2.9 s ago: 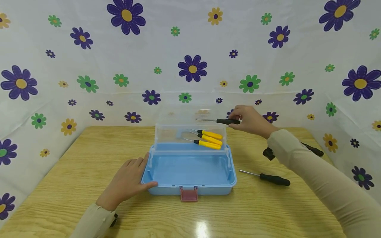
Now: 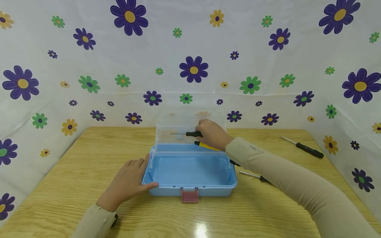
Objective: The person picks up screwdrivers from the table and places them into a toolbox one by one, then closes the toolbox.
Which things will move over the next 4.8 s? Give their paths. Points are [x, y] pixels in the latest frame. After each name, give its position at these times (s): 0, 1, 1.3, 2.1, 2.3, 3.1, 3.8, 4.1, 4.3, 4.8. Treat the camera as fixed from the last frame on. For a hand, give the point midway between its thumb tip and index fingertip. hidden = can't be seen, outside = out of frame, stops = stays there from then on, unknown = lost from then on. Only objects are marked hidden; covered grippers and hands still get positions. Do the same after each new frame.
right hand: [191, 136] [190, 136] [192, 136] [211, 134] [218, 135] [236, 145] [248, 155] [251, 160] [253, 163] [258, 171]

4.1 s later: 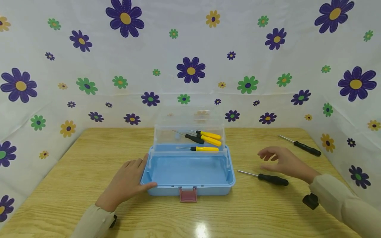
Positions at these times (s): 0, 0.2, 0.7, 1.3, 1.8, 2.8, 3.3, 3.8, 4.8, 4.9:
large black screwdriver: [264, 177] [264, 177] [264, 177] [264, 177] [264, 177] [264, 177] [262, 175] [263, 174] [261, 163] [261, 160]
right hand: [249, 159] [251, 163] [256, 170] [260, 176] [262, 178] [262, 177] [261, 175] [261, 174] [259, 163] [260, 161]

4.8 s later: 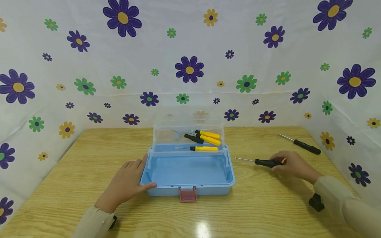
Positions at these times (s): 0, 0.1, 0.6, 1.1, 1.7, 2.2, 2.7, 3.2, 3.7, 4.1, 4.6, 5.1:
large black screwdriver: [260, 162] [260, 159] [263, 150] [264, 141] [261, 132] [254, 127] [248, 124] [242, 122] [234, 121] [226, 122] [217, 122] [208, 125]
right hand: [259, 162] [259, 160] [262, 152] [264, 144] [260, 135] [254, 131] [249, 128] [244, 126] [236, 125] [228, 125] [219, 125] [211, 127]

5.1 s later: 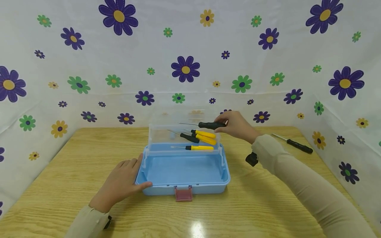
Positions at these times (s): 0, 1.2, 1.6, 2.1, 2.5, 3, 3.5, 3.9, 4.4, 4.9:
large black screwdriver: [204, 125] [195, 136] [195, 140] [192, 140] [189, 140] [189, 140] [187, 142] stops
right hand: [207, 127] [198, 136] [198, 139] [195, 140] [191, 139] [191, 139] [191, 140] [194, 139] [197, 139] [209, 134]

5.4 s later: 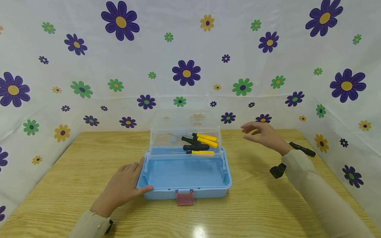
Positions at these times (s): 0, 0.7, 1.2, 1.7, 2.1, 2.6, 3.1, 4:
right hand: [233, 132] [268, 130] [281, 133] [288, 139] [289, 143] [290, 146] [290, 150] [288, 150]

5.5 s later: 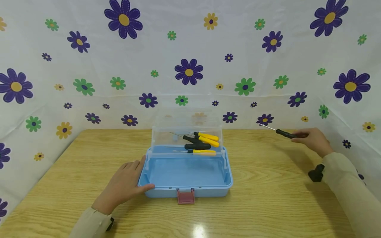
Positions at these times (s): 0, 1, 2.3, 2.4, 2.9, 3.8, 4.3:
long black screwdriver: [282, 132] [264, 126] [231, 121] [228, 122] [213, 124] [192, 128] [185, 132]
right hand: [278, 136] [263, 129] [233, 124] [230, 125] [217, 126] [196, 130] [189, 132]

